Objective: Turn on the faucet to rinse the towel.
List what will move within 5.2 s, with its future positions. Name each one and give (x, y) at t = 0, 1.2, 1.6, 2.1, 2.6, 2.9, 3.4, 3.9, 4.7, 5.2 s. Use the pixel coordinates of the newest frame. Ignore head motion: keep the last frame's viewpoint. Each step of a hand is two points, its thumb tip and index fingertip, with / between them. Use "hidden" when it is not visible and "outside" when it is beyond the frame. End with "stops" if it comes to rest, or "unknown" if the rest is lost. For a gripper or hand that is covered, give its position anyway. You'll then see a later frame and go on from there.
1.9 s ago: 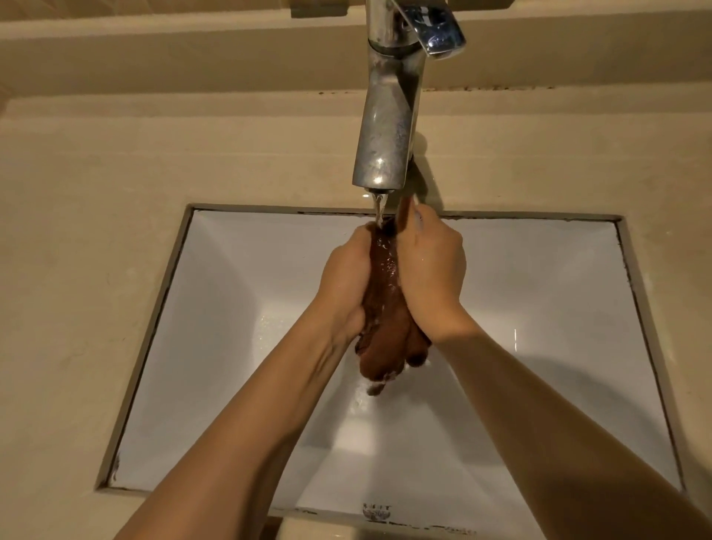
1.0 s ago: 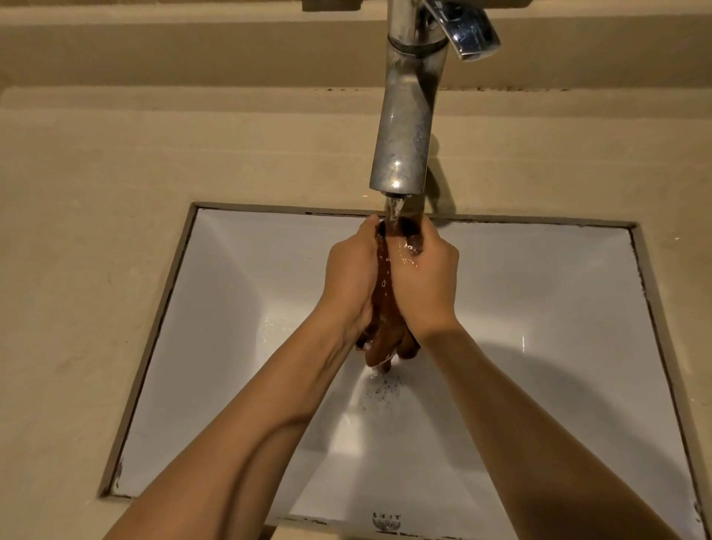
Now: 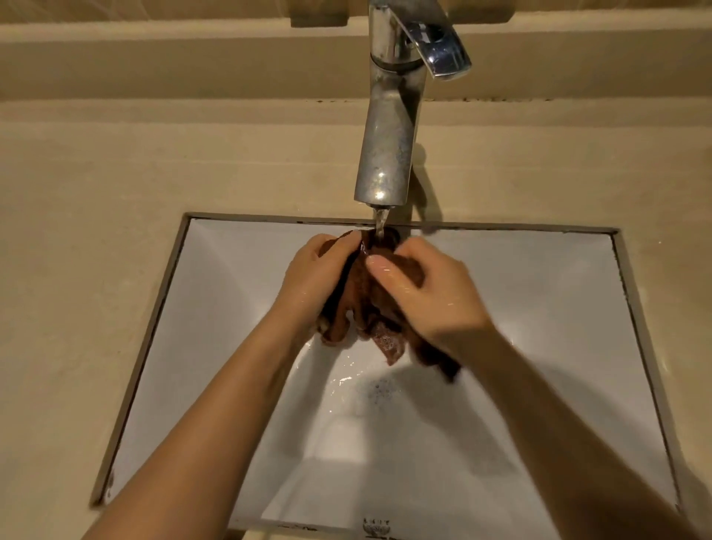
brown towel: (373, 298) (400, 324) (374, 310) (385, 323) (384, 285) (405, 310) (383, 326) (384, 306) (370, 313) (354, 302)
left hand: (361, 227)/(364, 248) (409, 249)/(422, 266) (383, 238)/(400, 249) (392, 245)/(412, 264) (372, 215)/(400, 231) (351, 240)/(363, 254) (370, 229)/(403, 263) (376, 228)/(402, 273) (362, 254)/(380, 272) (345, 241)/(364, 251)
right hand: (369, 255)/(377, 268) (435, 216)/(428, 256) (404, 216)/(389, 247) (412, 223)/(413, 262) (384, 312)/(395, 225) (399, 285)/(392, 251) (366, 266)/(366, 247) (399, 226)/(390, 249) (362, 235)/(364, 237) (344, 273)/(345, 234)

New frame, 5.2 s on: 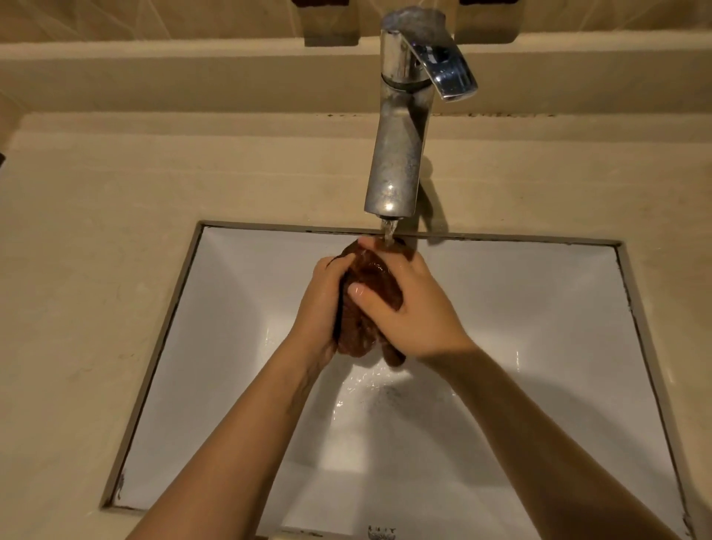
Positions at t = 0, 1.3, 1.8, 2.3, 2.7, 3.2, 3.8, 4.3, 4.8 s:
brown towel: (362, 310) (381, 285) (396, 295) (395, 282) (377, 323) (378, 306) (395, 299) (394, 303) (384, 305)
left hand: (353, 250)/(371, 260) (374, 246)/(384, 255) (342, 265)/(350, 273) (346, 250)/(358, 257) (382, 242)/(404, 261) (391, 242)/(408, 262) (397, 241)/(414, 262) (390, 237)/(406, 269) (375, 245)/(410, 264)
right hand: (352, 281)/(353, 244) (396, 254)/(393, 229) (453, 272)/(422, 248) (435, 236)/(416, 243) (384, 241)/(375, 254) (401, 224)/(389, 246) (428, 237)/(409, 265) (425, 236)/(399, 268) (426, 226)/(412, 264)

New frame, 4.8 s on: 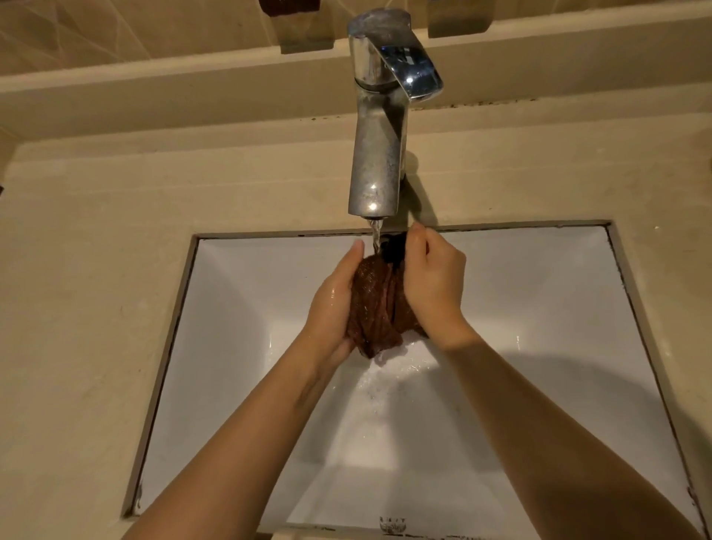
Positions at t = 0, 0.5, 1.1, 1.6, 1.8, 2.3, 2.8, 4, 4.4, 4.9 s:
brown towel: (380, 303) (368, 288) (372, 290) (380, 297) (381, 299) (385, 297) (373, 291) (386, 318) (382, 300) (376, 288)
left hand: (366, 244)/(403, 260) (342, 247)/(370, 240) (339, 256)/(377, 276) (360, 241)/(387, 254) (356, 241)/(389, 262) (361, 243)/(382, 259) (336, 253)/(368, 254) (374, 282)/(386, 266) (339, 267)/(356, 270) (350, 254)/(356, 264)
right hand: (415, 222)/(404, 260) (407, 254)/(416, 228) (390, 258)/(380, 231) (366, 255)/(371, 234) (380, 247)/(376, 249) (392, 236)/(377, 253) (372, 280)/(404, 230) (387, 242)/(380, 250) (407, 259)/(398, 245) (376, 269)/(369, 243)

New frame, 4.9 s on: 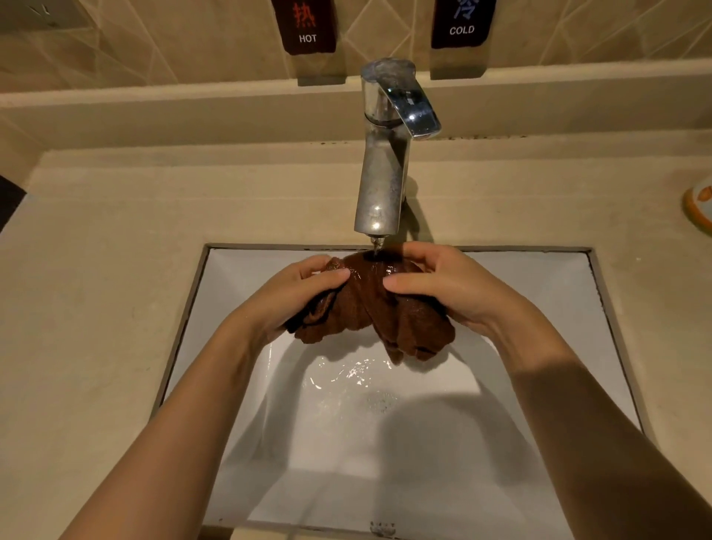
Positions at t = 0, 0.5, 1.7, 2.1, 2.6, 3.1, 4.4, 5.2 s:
brown towel: (375, 301) (385, 295) (359, 328) (372, 318) (377, 315) (368, 334) (357, 264) (390, 305)
left hand: (352, 267)/(357, 277) (349, 308)/(375, 276) (341, 247)/(369, 280) (353, 242)/(383, 264) (408, 320)/(398, 284) (398, 333)/(404, 322) (390, 262)/(395, 254) (395, 272)/(410, 269)
right hand: (376, 283)/(371, 258) (425, 250)/(434, 251) (355, 272)/(356, 286) (374, 250)/(369, 243) (387, 263)/(387, 253) (359, 271)/(347, 258) (399, 267)/(389, 271) (410, 274)/(392, 286)

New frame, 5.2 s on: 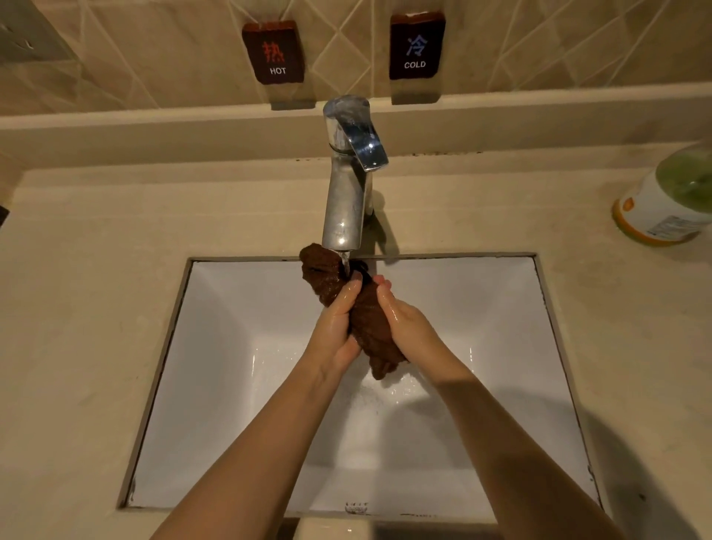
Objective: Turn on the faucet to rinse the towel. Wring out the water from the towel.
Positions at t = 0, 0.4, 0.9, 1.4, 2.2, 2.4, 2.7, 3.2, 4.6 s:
brown towel: (362, 310) (361, 310) (361, 318) (361, 402) (356, 402) (355, 399) (357, 386) (365, 368) (372, 402)
left hand: (364, 280)/(379, 276) (352, 269)/(376, 273) (346, 276)/(375, 283) (387, 381)/(405, 376) (402, 386)/(394, 387) (401, 379)/(391, 382) (402, 389)/(400, 370) (393, 392)/(382, 384) (399, 415)/(371, 428)
right hand: (377, 281)/(364, 292) (409, 174)/(391, 194) (373, 151)/(353, 185) (385, 265)/(352, 283) (358, 263)/(355, 294) (362, 271)/(353, 293) (378, 249)/(369, 277) (362, 248)/(371, 278) (377, 278)/(368, 319)

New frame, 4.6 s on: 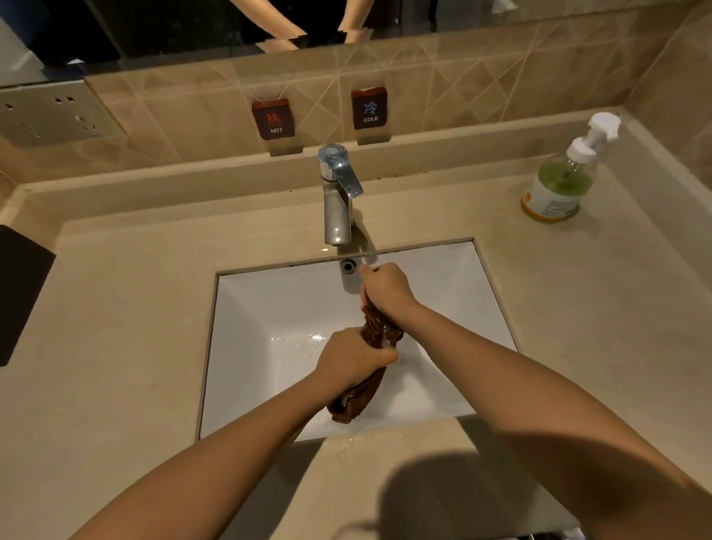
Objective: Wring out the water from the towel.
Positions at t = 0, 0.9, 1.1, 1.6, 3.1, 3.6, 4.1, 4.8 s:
brown towel: (373, 345) (386, 351) (387, 347) (387, 343) (369, 283) (408, 321) (430, 334) (401, 376)
right hand: (365, 262)/(362, 291) (405, 246)/(368, 245) (410, 224)/(403, 252) (364, 262)/(371, 282) (428, 228)/(416, 233) (405, 250)/(407, 248) (463, 217)/(451, 248) (392, 291)/(389, 301)

